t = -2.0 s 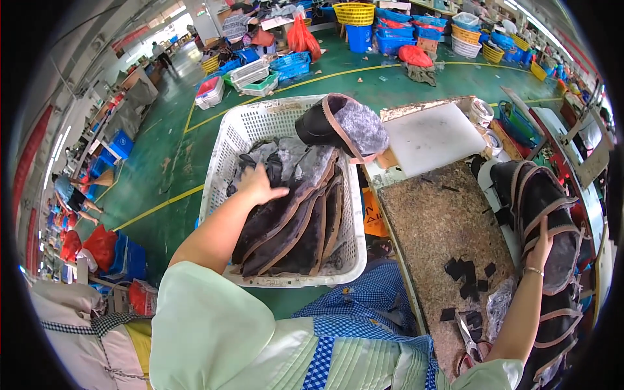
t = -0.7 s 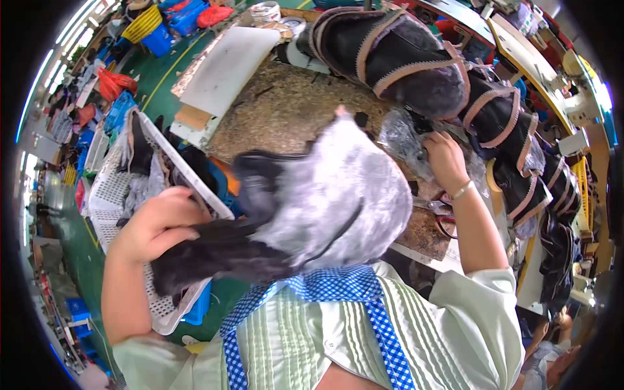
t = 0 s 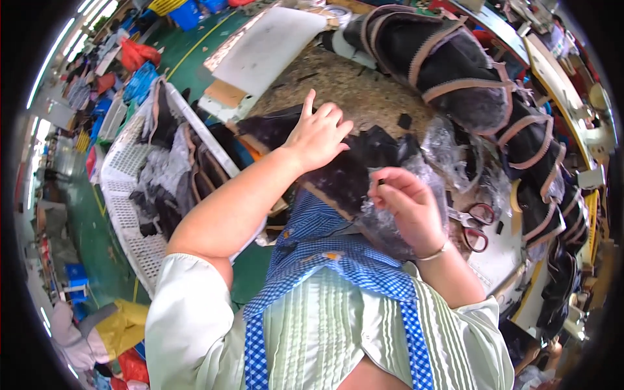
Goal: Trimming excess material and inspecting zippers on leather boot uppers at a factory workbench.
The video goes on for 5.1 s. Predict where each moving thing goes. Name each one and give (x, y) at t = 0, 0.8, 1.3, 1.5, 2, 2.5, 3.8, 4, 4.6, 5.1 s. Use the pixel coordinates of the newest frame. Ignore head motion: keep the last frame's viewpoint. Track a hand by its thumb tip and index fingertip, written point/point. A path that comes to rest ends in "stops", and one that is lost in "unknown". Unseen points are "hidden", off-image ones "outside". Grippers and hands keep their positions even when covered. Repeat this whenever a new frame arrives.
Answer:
black leather boot upper with fur lining: (356, 175) (373, 170) (353, 163) (355, 160) (363, 161) (366, 158) (381, 169) (367, 166) (347, 151) (366, 160)
small zipper slider: (380, 182) (366, 198) hidden hidden hidden hidden hidden hidden hidden hidden
left hand: (342, 145)/(341, 129) (331, 189)/(337, 179) (314, 191)/(313, 190) (329, 184)/(334, 184) (341, 186)/(341, 182) (337, 189)/(340, 186) (383, 147)/(383, 146) (357, 135)/(362, 135) (343, 185)/(350, 175) (348, 188)/(358, 182)
right hand: (389, 184)/(381, 172) (370, 193)/(370, 183) (349, 185)/(351, 177) (348, 181)/(349, 171) (349, 193)/(355, 174) (348, 193)/(356, 173) (416, 202)/(430, 184) (396, 219)/(394, 201) (367, 210)/(367, 188) (362, 183)/(359, 181)

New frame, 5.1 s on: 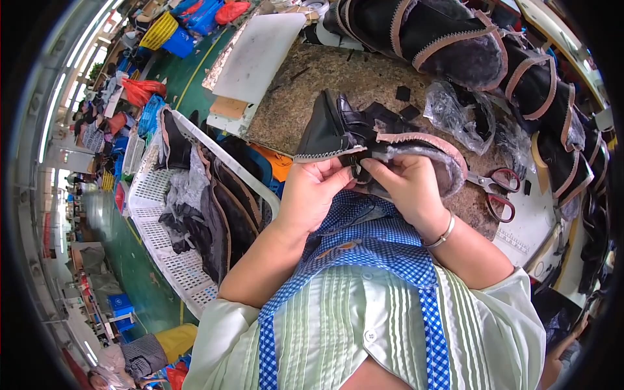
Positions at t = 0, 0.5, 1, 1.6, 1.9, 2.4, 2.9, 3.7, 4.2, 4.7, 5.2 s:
black leather boot upper with fur lining: (366, 138) (369, 140) (367, 141) (368, 136) (368, 138) (369, 137) (368, 149) (341, 176) (341, 188) (335, 212) (344, 213)
left hand: (352, 170)/(362, 162) (359, 174)/(366, 175) (345, 162)/(355, 161) (354, 172)/(363, 167) (351, 171)/(358, 170) (356, 175)/(361, 175) (370, 193)/(371, 184) (338, 198)/(346, 175) (357, 240)/(363, 203) (323, 199)/(317, 144) (332, 198)/(326, 171)
right hand: (366, 162)/(363, 161) (371, 160)/(367, 154) (375, 160)/(373, 154) (369, 158)/(365, 150) (367, 168)/(364, 159) (370, 176)/(368, 167) (388, 206)/(385, 193) (366, 156)/(362, 146) (384, 159)/(371, 128) (364, 196)/(366, 173) (362, 181)/(363, 169)

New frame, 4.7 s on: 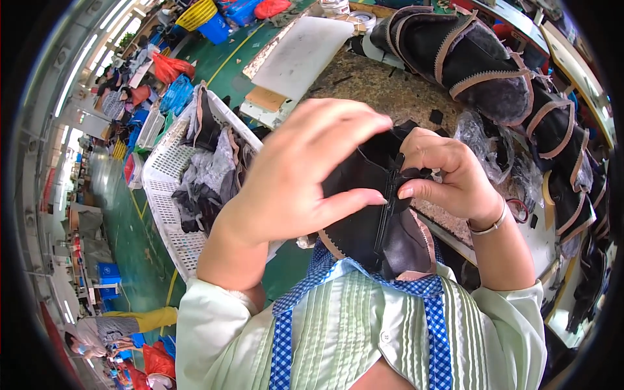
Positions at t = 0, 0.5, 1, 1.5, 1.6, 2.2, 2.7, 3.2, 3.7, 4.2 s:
black leather boot upper with fur lining: (375, 210) (380, 212) (382, 207) (383, 165) (381, 165) (376, 158) (375, 156) (378, 158) (395, 185) (395, 191)
small zipper slider: (393, 171) (390, 167) (387, 140) (420, 108) (408, 99) (382, 98) (378, 93) (387, 99) (417, 133) (420, 142)
left hand: (368, 196)/(374, 145) (372, 197)/(371, 172) (374, 175)/(362, 126) (381, 189)/(350, 131) (377, 183)/(344, 130) (366, 167)/(349, 151) (365, 162)/(347, 145) (368, 171)/(344, 146) (382, 207)/(362, 151) (381, 213)/(360, 154)
right hand: (401, 199)/(406, 179) (401, 186)/(402, 176) (404, 159)/(405, 148) (429, 164)/(447, 105) (423, 212)/(446, 125) (408, 227)/(403, 209) (413, 224)/(411, 208) (402, 238)/(415, 224) (422, 160)/(424, 110) (420, 168)/(423, 121)

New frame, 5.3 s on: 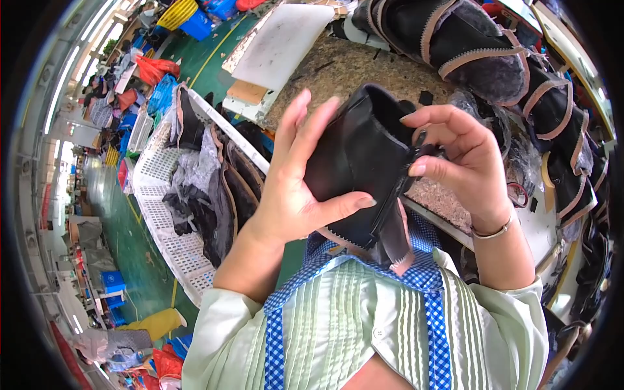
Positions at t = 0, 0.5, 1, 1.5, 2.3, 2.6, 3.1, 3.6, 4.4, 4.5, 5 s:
black leather boot upper with fur lining: (363, 171) (354, 203) (349, 206) (363, 197) (382, 209) (380, 208) (379, 218) stops
small zipper slider: (418, 143) (368, 151) (358, 149) (362, 130) (395, 138) (395, 137) (399, 157) (397, 156) (393, 164) stops
left hand: (365, 206)/(331, 108) (350, 184)/(319, 164) (340, 190)/(308, 164) (345, 176)/(311, 151) (373, 163)/(350, 143) (373, 163)/(352, 142) (374, 191)/(349, 163) (372, 192)/(351, 163) (375, 200)/(373, 180) (376, 198)/(371, 180) (375, 193)/(360, 176)
right hand: (408, 169)/(407, 119) (390, 176)/(392, 141) (388, 171)/(380, 129) (393, 154)/(387, 111) (417, 160)/(410, 128) (416, 161)/(408, 131) (428, 183)/(410, 154) (432, 184)/(408, 154) (409, 187)/(404, 167) stops

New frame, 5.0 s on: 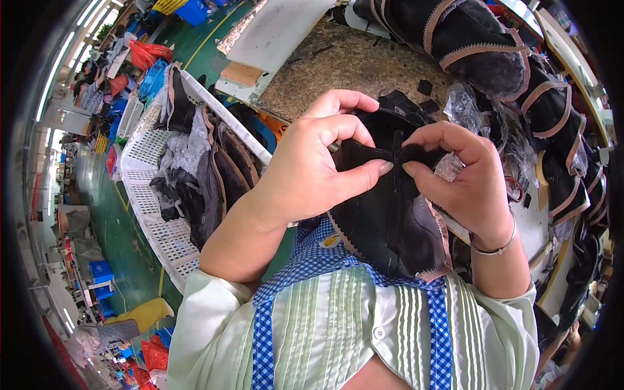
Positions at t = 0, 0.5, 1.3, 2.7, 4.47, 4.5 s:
black leather boot upper with fur lining: (385, 203) (401, 193) (414, 187) (421, 214) (449, 230) (447, 229)
left hand: (379, 174)/(364, 156) (404, 124)/(398, 132) (447, 108)/(442, 120) (433, 140)/(422, 151) (429, 173)/(438, 168) (430, 175)/(437, 171)
right hand: (413, 169)/(412, 148) (414, 130)/(420, 118) (456, 118)/(460, 113) (439, 181)/(457, 144) (449, 180)/(463, 160) (447, 179)/(463, 158)

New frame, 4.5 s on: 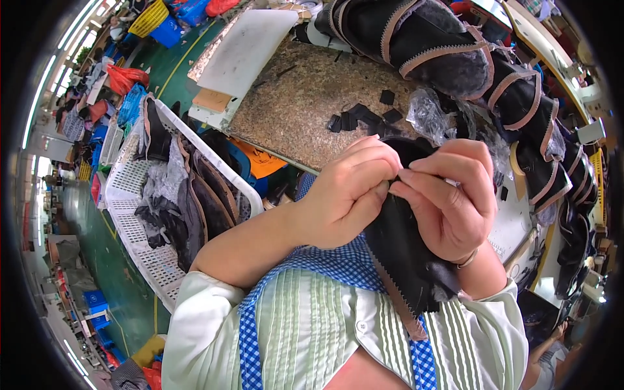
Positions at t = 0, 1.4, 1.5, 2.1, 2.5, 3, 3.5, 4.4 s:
black leather boot upper with fur lining: (405, 239) (365, 210) (370, 211) (368, 208) (358, 218) (360, 219) (358, 219) (342, 82)
red-handled scissors: hidden (467, 187) (467, 187) (474, 186) (444, 188) (434, 196) (429, 194) (450, 171)
left hand: (383, 190)/(391, 183) (376, 183)/(367, 178) (384, 182)/(367, 173) (377, 181)/(391, 152) (368, 182)/(381, 173) (369, 168)/(384, 167) (375, 158)/(389, 156) (325, 133)/(269, 72)
right hand: (401, 191)/(411, 170) (398, 200)/(404, 179) (412, 202)/(418, 175) (462, 200)/(477, 182) (446, 209)/(467, 176) (436, 226)/(450, 189) (428, 222)/(448, 197) (340, 116)/(341, 105)

